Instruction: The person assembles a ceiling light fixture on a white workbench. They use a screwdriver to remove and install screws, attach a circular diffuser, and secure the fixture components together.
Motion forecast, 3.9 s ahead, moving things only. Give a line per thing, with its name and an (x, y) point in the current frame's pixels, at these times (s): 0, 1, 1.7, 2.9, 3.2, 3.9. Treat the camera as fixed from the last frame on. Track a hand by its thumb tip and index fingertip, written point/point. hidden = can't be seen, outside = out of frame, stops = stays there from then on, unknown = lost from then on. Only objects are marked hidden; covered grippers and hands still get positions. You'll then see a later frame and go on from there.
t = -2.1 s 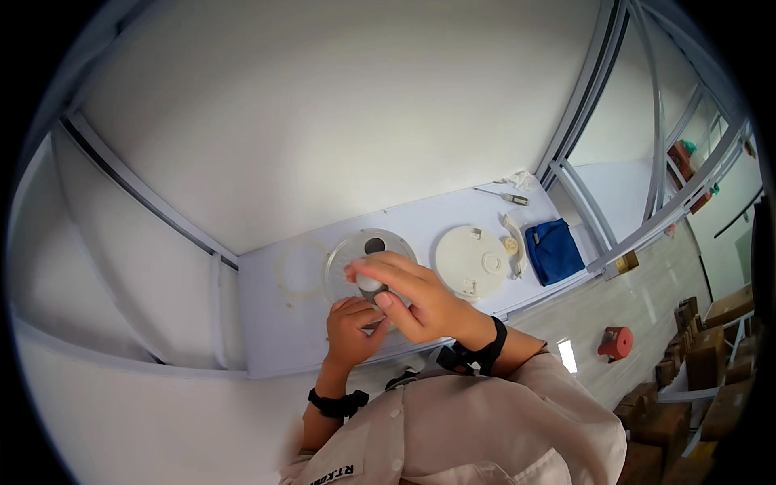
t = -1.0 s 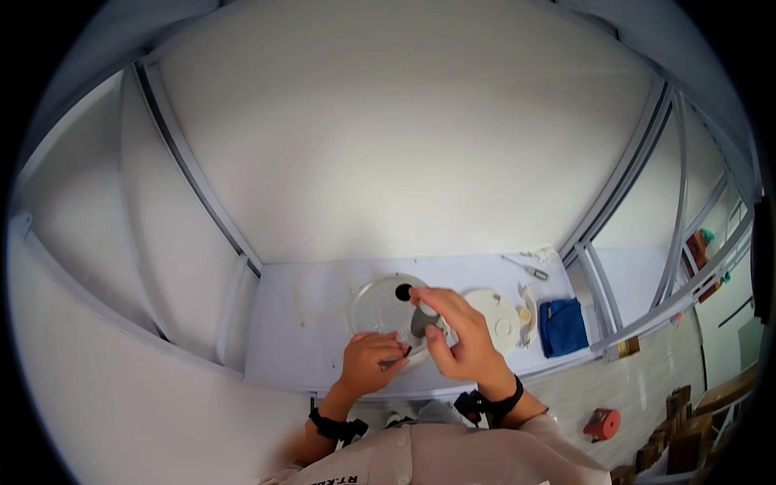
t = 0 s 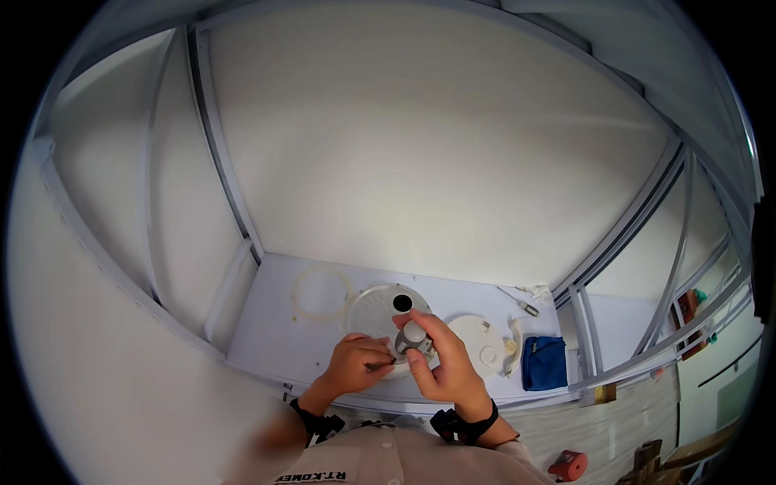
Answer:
large gray-handled screwdriver: (406, 343) (402, 338) (407, 333) (486, 338) (542, 326) (576, 323)
left hand: (389, 368)/(387, 363) (391, 368)/(391, 360) (396, 366)/(388, 360) (422, 354)/(419, 347) (457, 345)/(455, 338) (478, 356)/(474, 352)
right hand: (400, 359)/(405, 315) (392, 344)/(405, 308) (402, 345)/(415, 304) (498, 342)/(547, 310) (565, 325)/(595, 306) (586, 319)/(607, 301)

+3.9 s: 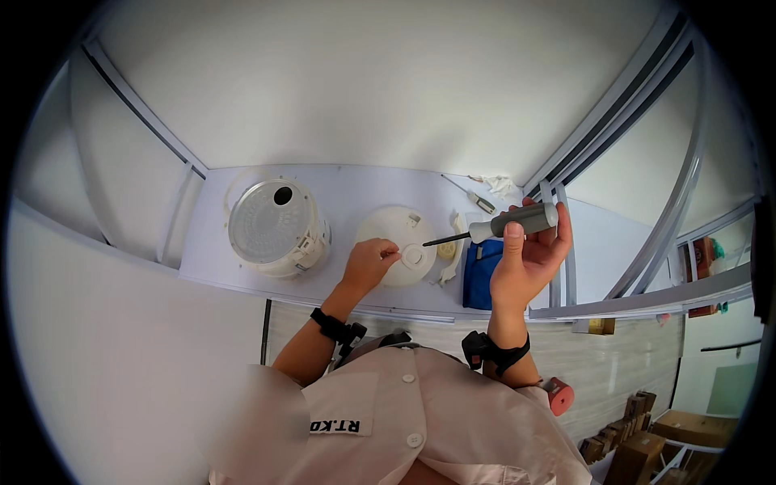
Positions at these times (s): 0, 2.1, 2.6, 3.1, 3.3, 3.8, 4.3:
large gray-handled screwdriver: (495, 228) (262, 232) (223, 237) (224, 237) (228, 237) stops
left hand: (398, 256)/(396, 251) (258, 252)/(259, 242) (251, 250)/(247, 242) (263, 263)/(253, 253) (269, 265)/(256, 258) (273, 263)/(262, 257) (270, 261)/(264, 252)
right hand: (509, 224)/(556, 204) (261, 246)/(279, 197) (222, 251)/(239, 212) (222, 246)/(239, 203) (225, 244)/(243, 202) stops

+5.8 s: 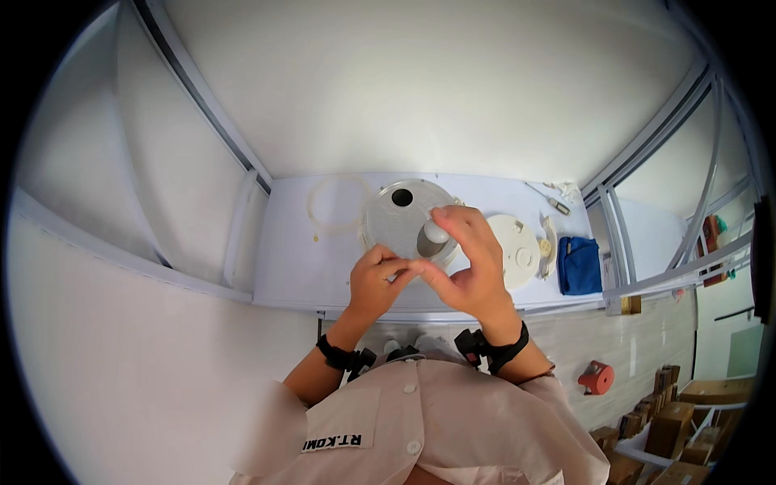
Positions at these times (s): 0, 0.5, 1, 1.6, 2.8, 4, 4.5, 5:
right hand: (417, 254)/(431, 208) (429, 253)/(429, 210) (431, 259)/(426, 220) (427, 247)/(432, 204) (431, 248)/(431, 212) (443, 237)/(438, 205) (431, 248)/(432, 215) (428, 250)/(429, 209)

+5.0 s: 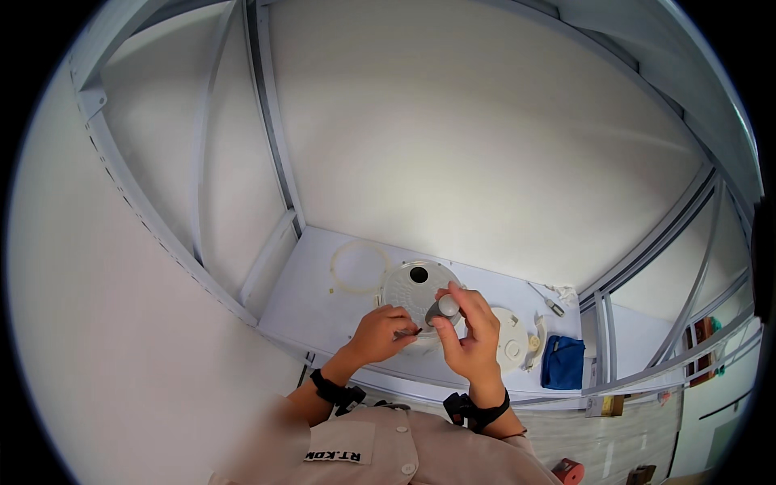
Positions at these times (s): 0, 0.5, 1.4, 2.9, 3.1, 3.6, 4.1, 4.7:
large gray-handled screwdriver: (436, 315) (441, 312) (433, 306) (439, 309) (442, 309) (488, 303) (508, 326) (560, 372)
left hand: (413, 340)/(412, 332) (412, 341)/(411, 333) (412, 341)/(412, 333) (413, 339)/(407, 334) (415, 336)/(407, 332) (408, 320)/(407, 314) (419, 311)/(423, 307) (481, 346)/(484, 344)
right hand: (435, 319)/(443, 287) (438, 317)/(448, 285) (428, 317)/(437, 288) (435, 317)/(446, 277) (435, 322)/(445, 279) (480, 312)/(528, 281) (512, 331)/(566, 323) (570, 381)/(613, 386)

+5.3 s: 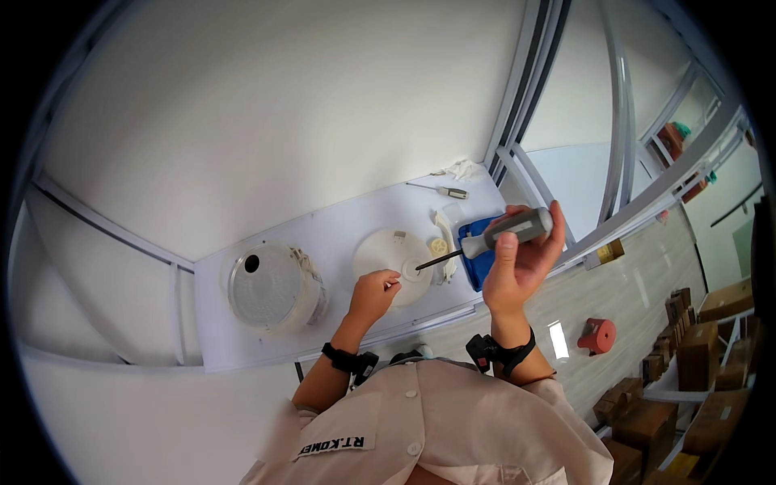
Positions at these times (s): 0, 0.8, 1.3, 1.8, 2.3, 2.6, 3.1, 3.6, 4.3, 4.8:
large gray-handled screwdriver: (489, 240) (474, 241) (457, 240) (376, 262) (276, 301) (271, 317) (289, 320) (304, 302) (303, 300) (296, 302)
round white housing with silver top plate: (270, 286) (270, 286) (270, 286) (270, 286) (272, 282) (273, 282) (277, 287) (279, 284) (287, 285) (289, 284)
left hand: (398, 285)/(396, 277) (394, 285)/(394, 280) (393, 280)/(394, 275) (339, 301)/(340, 297) (277, 329)/(274, 320) (276, 329)/(271, 320) (309, 329)/(301, 318) (284, 325)/(279, 314) (307, 328)/(293, 327) (321, 330)/(308, 321)
right hand: (504, 234)/(552, 201) (483, 236)/(521, 190) (467, 236)/(509, 187) (375, 259)/(402, 199) (267, 310)/(283, 256) (262, 323)/(280, 273) (280, 326)/(300, 278) (293, 309)/(313, 256) stops

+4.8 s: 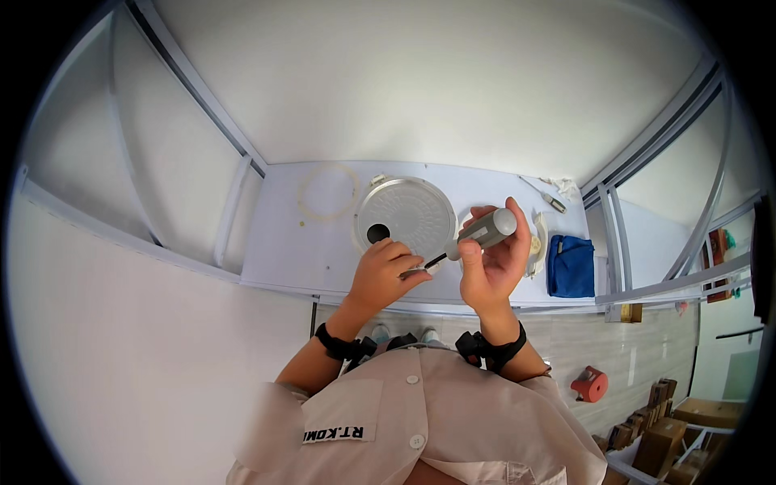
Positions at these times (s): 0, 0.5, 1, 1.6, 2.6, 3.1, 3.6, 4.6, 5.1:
large gray-handled screwdriver: (467, 240) (452, 237) (434, 244) (432, 249) (427, 254) (427, 265) (425, 260) (425, 255) (429, 243)
right hand: (457, 245)/(504, 198) (435, 248)/(480, 197) (419, 259)/(435, 213) (430, 260)/(426, 224) (425, 265)/(425, 238) (421, 278)/(430, 236) (426, 268)/(432, 235) (427, 257)/(431, 232) (429, 243)/(437, 213)

